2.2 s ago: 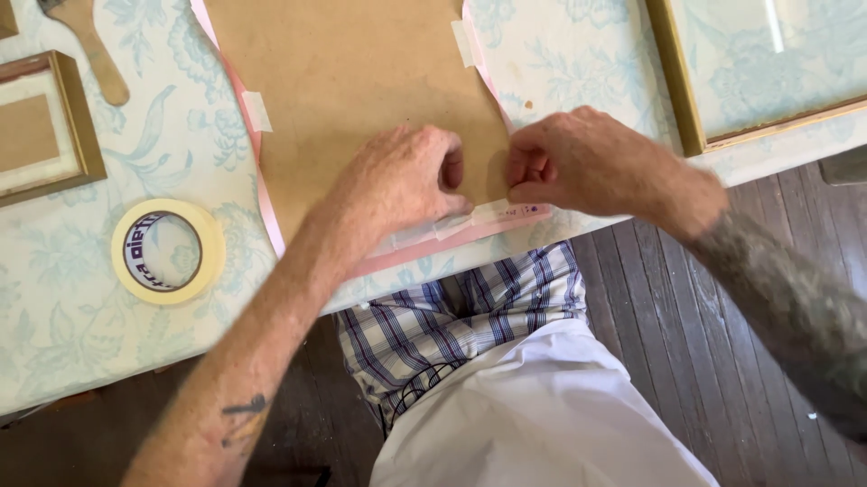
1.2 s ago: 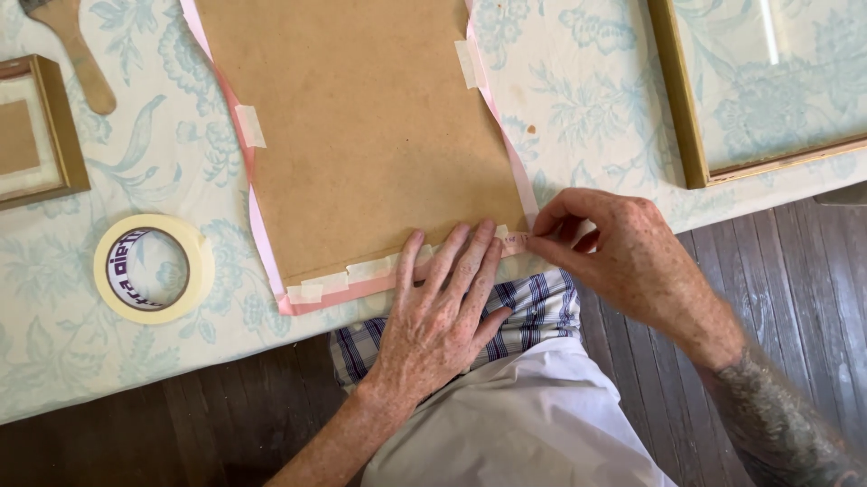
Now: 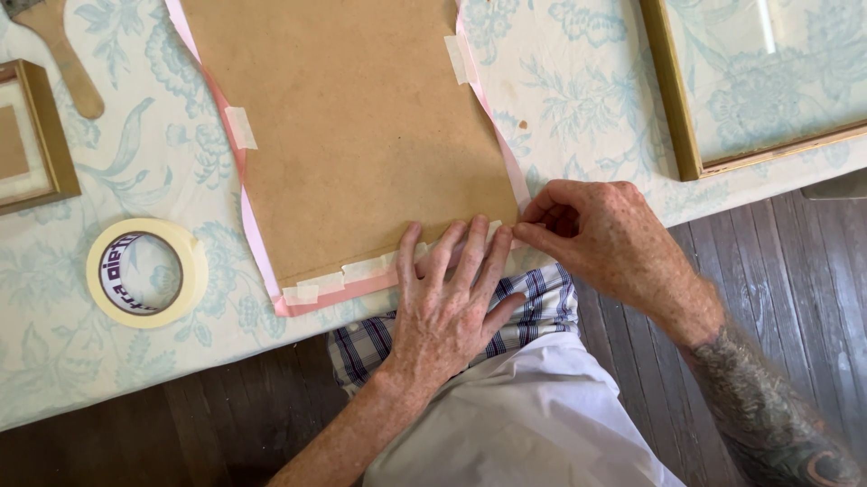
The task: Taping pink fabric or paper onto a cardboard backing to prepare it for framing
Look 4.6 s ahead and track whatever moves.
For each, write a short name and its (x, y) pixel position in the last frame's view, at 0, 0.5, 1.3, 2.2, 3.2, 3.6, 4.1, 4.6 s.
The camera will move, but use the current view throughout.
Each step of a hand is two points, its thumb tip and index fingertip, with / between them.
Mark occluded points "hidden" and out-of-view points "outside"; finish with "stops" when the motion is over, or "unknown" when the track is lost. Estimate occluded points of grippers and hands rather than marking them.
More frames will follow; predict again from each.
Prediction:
masking tape roll: (146, 273) (146, 273) (115, 304) (116, 292) (119, 311) (132, 260) (149, 258) (149, 258)
small piece of masking tape: hidden hidden hidden (184, 264) (163, 290) (332, 264) (521, 235) (509, 229)
left hand: (525, 287)/(501, 227) (287, 306)/(230, 269) (165, 324)/(122, 284) (168, 285)/(181, 262) (159, 282)/(168, 277) (188, 246)/(179, 226) (495, 263)/(480, 219) (499, 226)/(498, 212)
right hand: (510, 235)/(525, 235) (521, 230)/(524, 227) (145, 309)/(137, 262) (168, 288)/(158, 244) (144, 307)/(121, 284) (357, 380)/(315, 311) (545, 238)/(528, 219) (530, 223)/(522, 217)

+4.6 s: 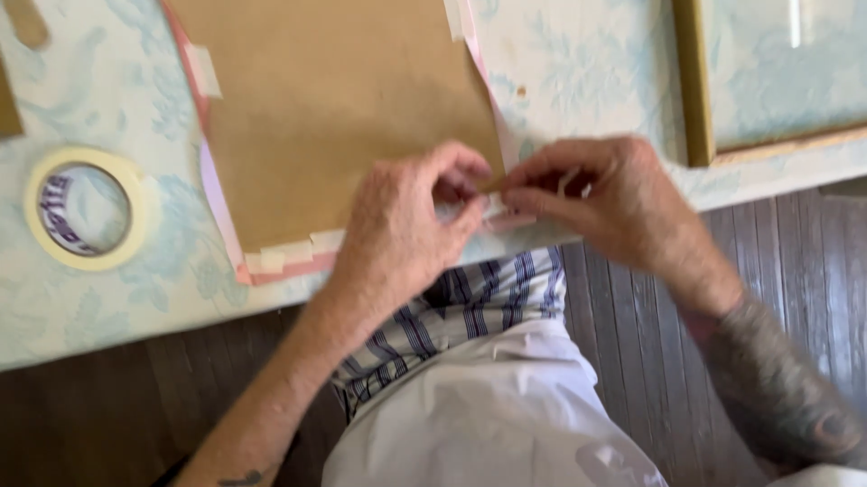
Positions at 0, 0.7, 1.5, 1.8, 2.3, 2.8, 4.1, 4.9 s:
left hand: (483, 202)/(483, 185) (481, 203)/(489, 165) (484, 208)/(490, 169) (484, 210)/(489, 171) (483, 209)/(489, 167) (487, 212)/(489, 172) (498, 221)/(495, 165) (491, 207)/(481, 202)
right hand: (517, 200)/(509, 193) (496, 206)/(503, 205) (489, 209)/(498, 207) (486, 210)/(496, 201) (515, 196)/(501, 194) (490, 212)/(493, 201) (485, 220)/(504, 202) (513, 212)/(505, 200)

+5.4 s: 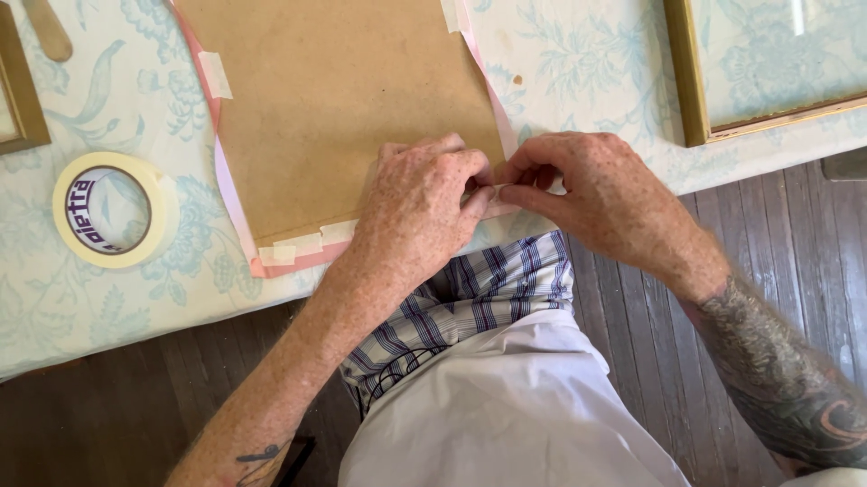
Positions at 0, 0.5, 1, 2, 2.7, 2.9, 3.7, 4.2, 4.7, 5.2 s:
left hand: (492, 190)/(481, 187) (490, 188)/(474, 187) (490, 190)/(471, 184) (510, 194)/(456, 179) (494, 198)/(459, 173) (498, 195)/(486, 174) (501, 244)/(485, 177) (505, 274)/(485, 178) (516, 273)/(501, 178) (513, 261)/(490, 175)
right hand: (491, 198)/(505, 191) (497, 187)/(508, 188) (492, 189)/(509, 183) (486, 194)/(519, 189) (513, 169)/(529, 170) (560, 165)/(561, 153) (524, 187)/(519, 165) (524, 220)/(507, 188) (545, 205)/(533, 174) (539, 184)/(520, 175)

